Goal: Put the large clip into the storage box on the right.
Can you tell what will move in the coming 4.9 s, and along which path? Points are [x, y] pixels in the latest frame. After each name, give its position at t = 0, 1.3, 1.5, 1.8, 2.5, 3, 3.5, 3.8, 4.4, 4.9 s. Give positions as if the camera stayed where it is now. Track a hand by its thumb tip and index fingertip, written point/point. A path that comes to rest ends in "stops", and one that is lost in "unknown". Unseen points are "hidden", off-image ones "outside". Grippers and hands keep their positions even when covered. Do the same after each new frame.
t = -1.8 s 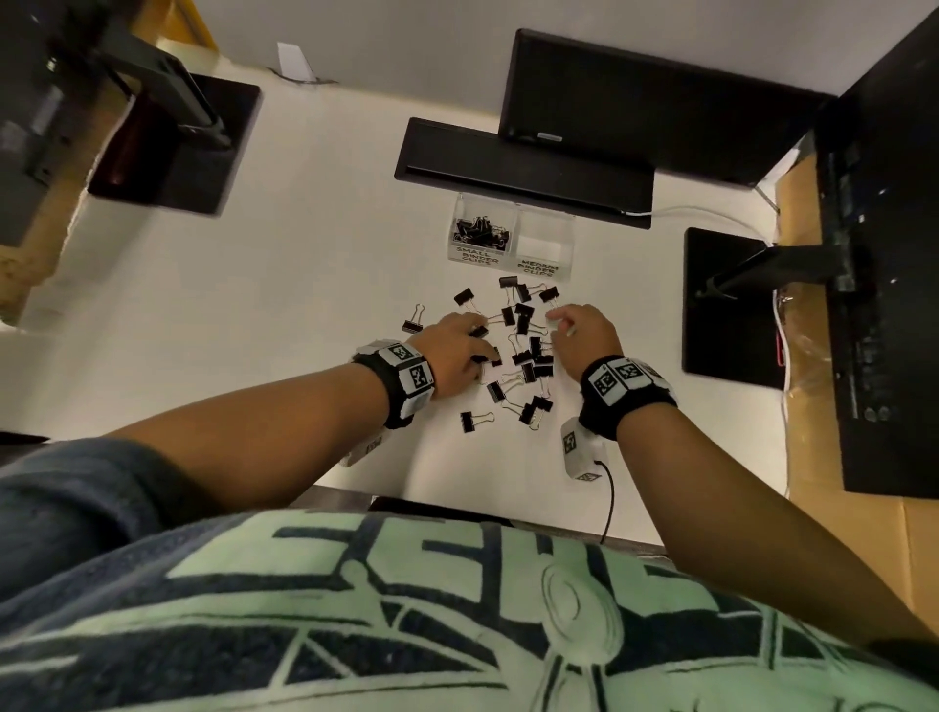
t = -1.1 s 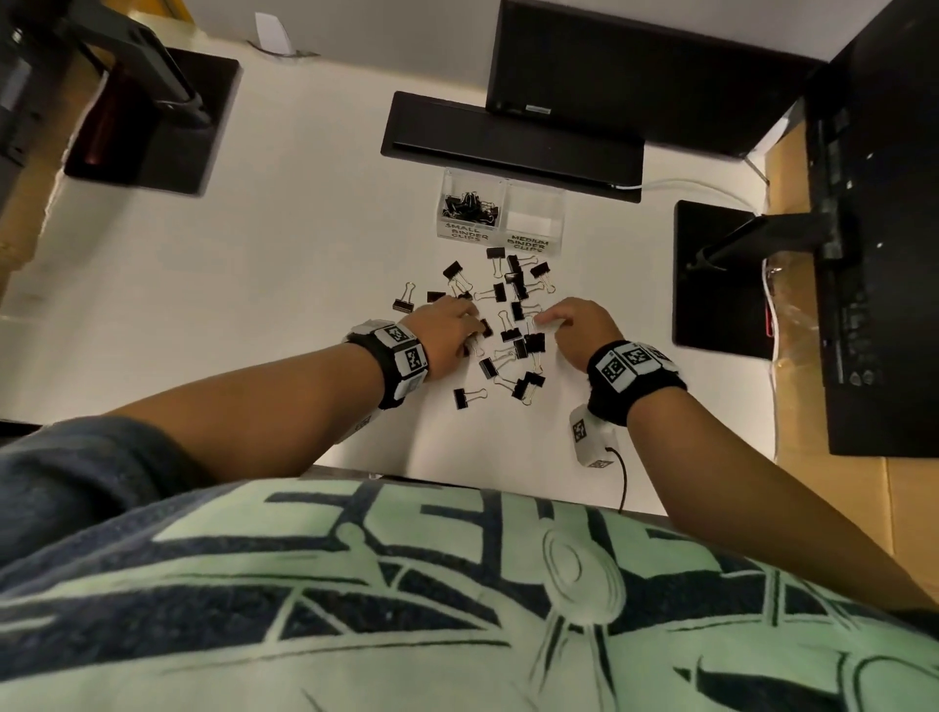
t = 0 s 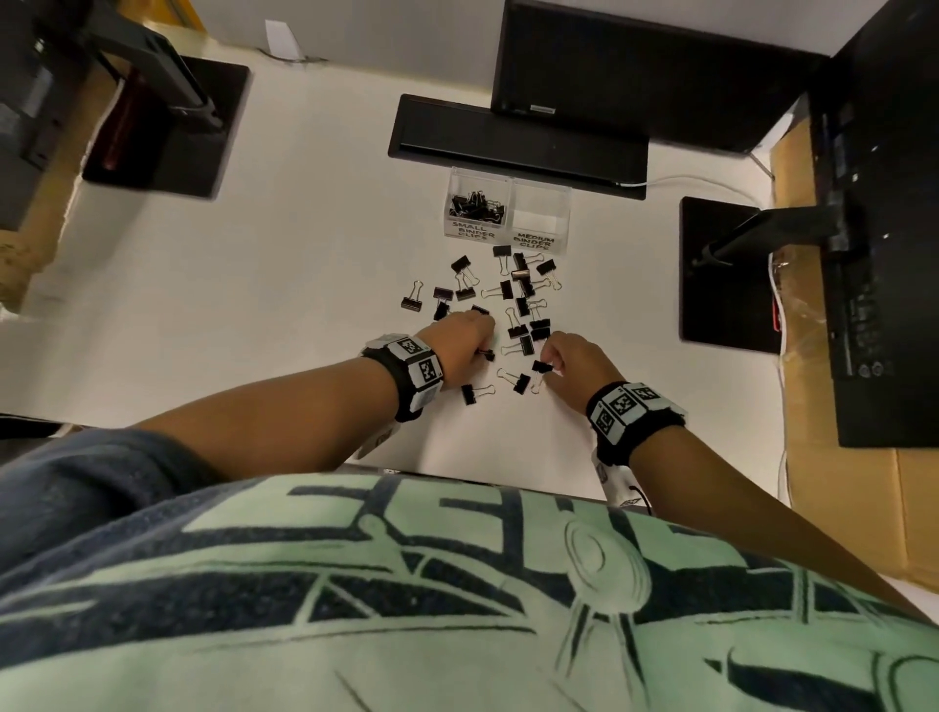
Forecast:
black binder clip: [521, 383] [521, 371] [524, 338] [557, 244] hidden hidden hidden hidden hidden hidden
black binder clip: [468, 393] [472, 389] [472, 373] [469, 338] [506, 202] hidden hidden hidden hidden hidden
black binder clip: [540, 330] [540, 330] [540, 330] [540, 330] [540, 330] [542, 327] [536, 330] [541, 333] [555, 206] hidden
left hand: [477, 349]/[483, 344] [474, 393]/[471, 367] [466, 369]/[473, 366] [457, 328]/[469, 331] [497, 207]/[512, 202] [529, 217]/[555, 210] [521, 285]/[531, 281] [512, 328]/[517, 314] [497, 313]/[494, 303] [463, 318]/[460, 320]
right hand: [551, 372]/[543, 362] [510, 381]/[515, 367] [519, 346]/[525, 335] [561, 231]/[549, 221] [551, 205]/[535, 200] [548, 332]/[530, 317] [540, 335]/[531, 325] [541, 337]/[535, 329] [557, 218]/[551, 203] [515, 262]/[502, 263]

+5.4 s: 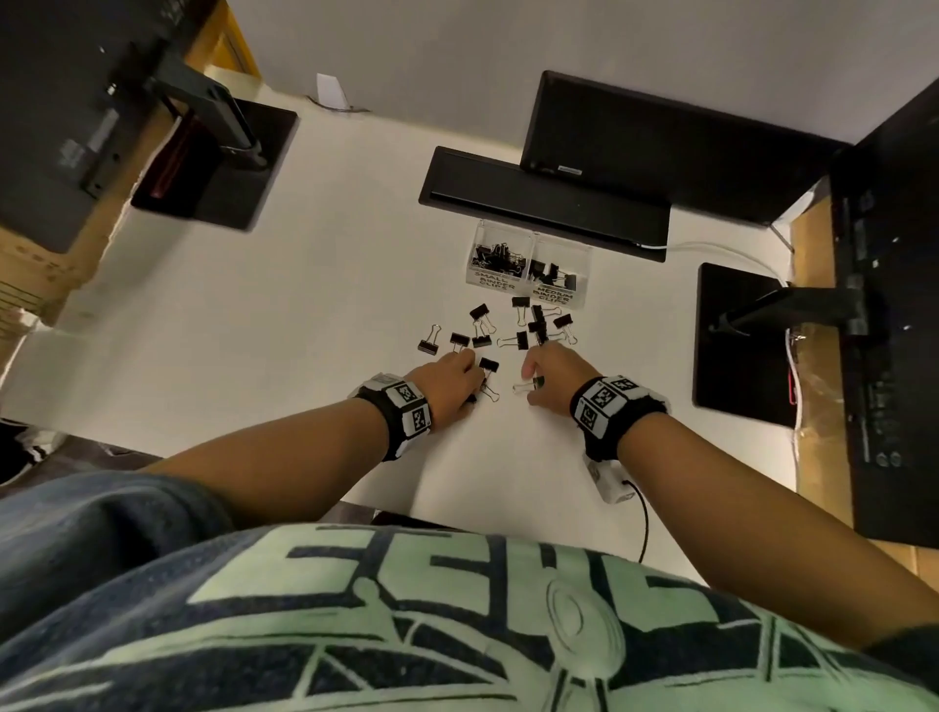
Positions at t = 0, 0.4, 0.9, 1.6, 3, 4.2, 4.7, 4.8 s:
black binder clip: [537, 383] [541, 361] [566, 310] hidden hidden hidden hidden hidden
black binder clip: [562, 320] [562, 320] [562, 320] [562, 320] [562, 359] hidden hidden hidden
left hand: [469, 398]/[470, 382] [468, 387]/[478, 372] [472, 375]/[471, 370] [503, 294]/[510, 292] [496, 354]/[507, 342] [478, 345]/[487, 326] [473, 353]/[480, 339] [475, 349]/[481, 336]
right hand: [534, 393]/[527, 376] [543, 370]/[537, 353] [554, 310]/[546, 304] [595, 270]/[585, 259] [550, 365]/[559, 358] [547, 352]/[536, 335] [574, 260]/[563, 263] [575, 254]/[567, 241]

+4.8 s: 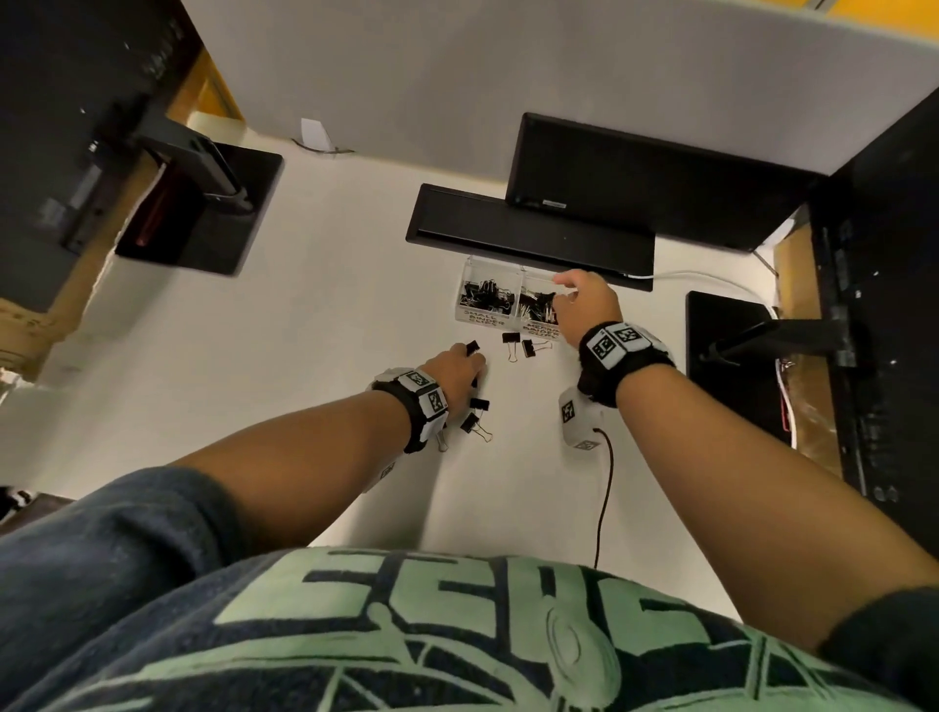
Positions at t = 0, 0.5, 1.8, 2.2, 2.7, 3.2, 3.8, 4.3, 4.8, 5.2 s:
black binder clip: [528, 348] [528, 343] [518, 417] [528, 397] hidden hidden hidden hidden hidden hidden
black binder clip: [511, 338] [511, 338] [511, 338] [511, 338] [511, 369] [511, 375] [547, 290] hidden hidden hidden
black binder clip: [471, 346] [471, 346] [471, 346] [477, 355] [453, 350] [426, 346] hidden hidden hidden hidden
black binder clip: [478, 404] [478, 404] [478, 404] [478, 404] [478, 404] [478, 404] [478, 404] [478, 404] [503, 407] [572, 365]
left hand: [467, 389]/[473, 374] [486, 319]/[501, 306] [451, 346]/[463, 336] [451, 374]/[476, 356] [440, 398]/[458, 374] [417, 346]/[419, 347] [397, 379]/[416, 372] [416, 390]/[422, 379] [443, 389]/[438, 380] [500, 323]/[513, 328]
right hand: [563, 292]/[555, 279] [540, 375]/[520, 354] [512, 425]/[515, 404] [521, 403]/[520, 389] [524, 388]/[515, 396] [501, 378]/[515, 367] [536, 295]/[540, 287] [504, 347]/[491, 335] [498, 412]/[501, 403] [567, 370]/[565, 364]

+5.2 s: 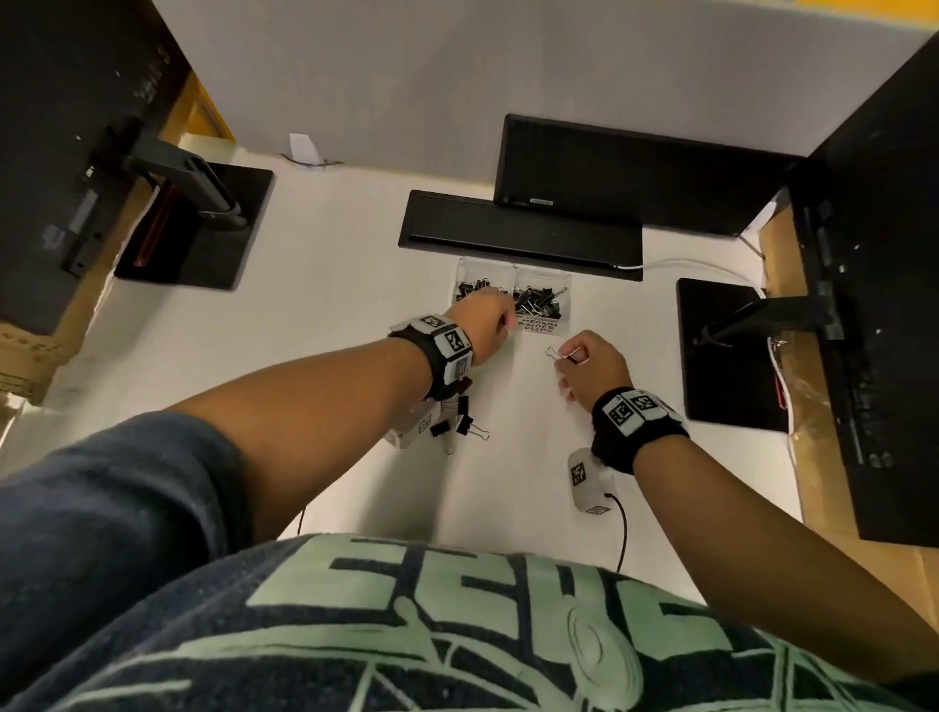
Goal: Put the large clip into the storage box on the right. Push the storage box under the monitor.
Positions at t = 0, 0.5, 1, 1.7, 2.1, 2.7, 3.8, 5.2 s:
black binder clip: [568, 357] [576, 287] [540, 297] hidden hidden hidden hidden hidden
black binder clip: [465, 426] [465, 426] [465, 426] [464, 424] [492, 375] [536, 301] hidden hidden
black binder clip: [440, 429] [440, 429] [440, 429] [440, 429] [440, 429] [446, 426] [506, 301] hidden
black binder clip: [433, 396] [433, 396] [433, 396] [433, 396] [433, 396] [433, 396] [512, 400] hidden
left hand: [494, 319]/[507, 324] [520, 326]/[519, 320] [457, 355]/[464, 348] [428, 408]/[429, 404] [436, 415]/[432, 417] [440, 426]/[444, 417] [497, 302]/[512, 304] [463, 254]/[453, 246]
right hand: [563, 361]/[560, 356] [579, 288]/[573, 279] [547, 296]/[532, 286] [464, 426]/[463, 416] [487, 379]/[493, 365] [539, 302]/[533, 289] [500, 415]/[494, 412] [568, 282]/[566, 269]

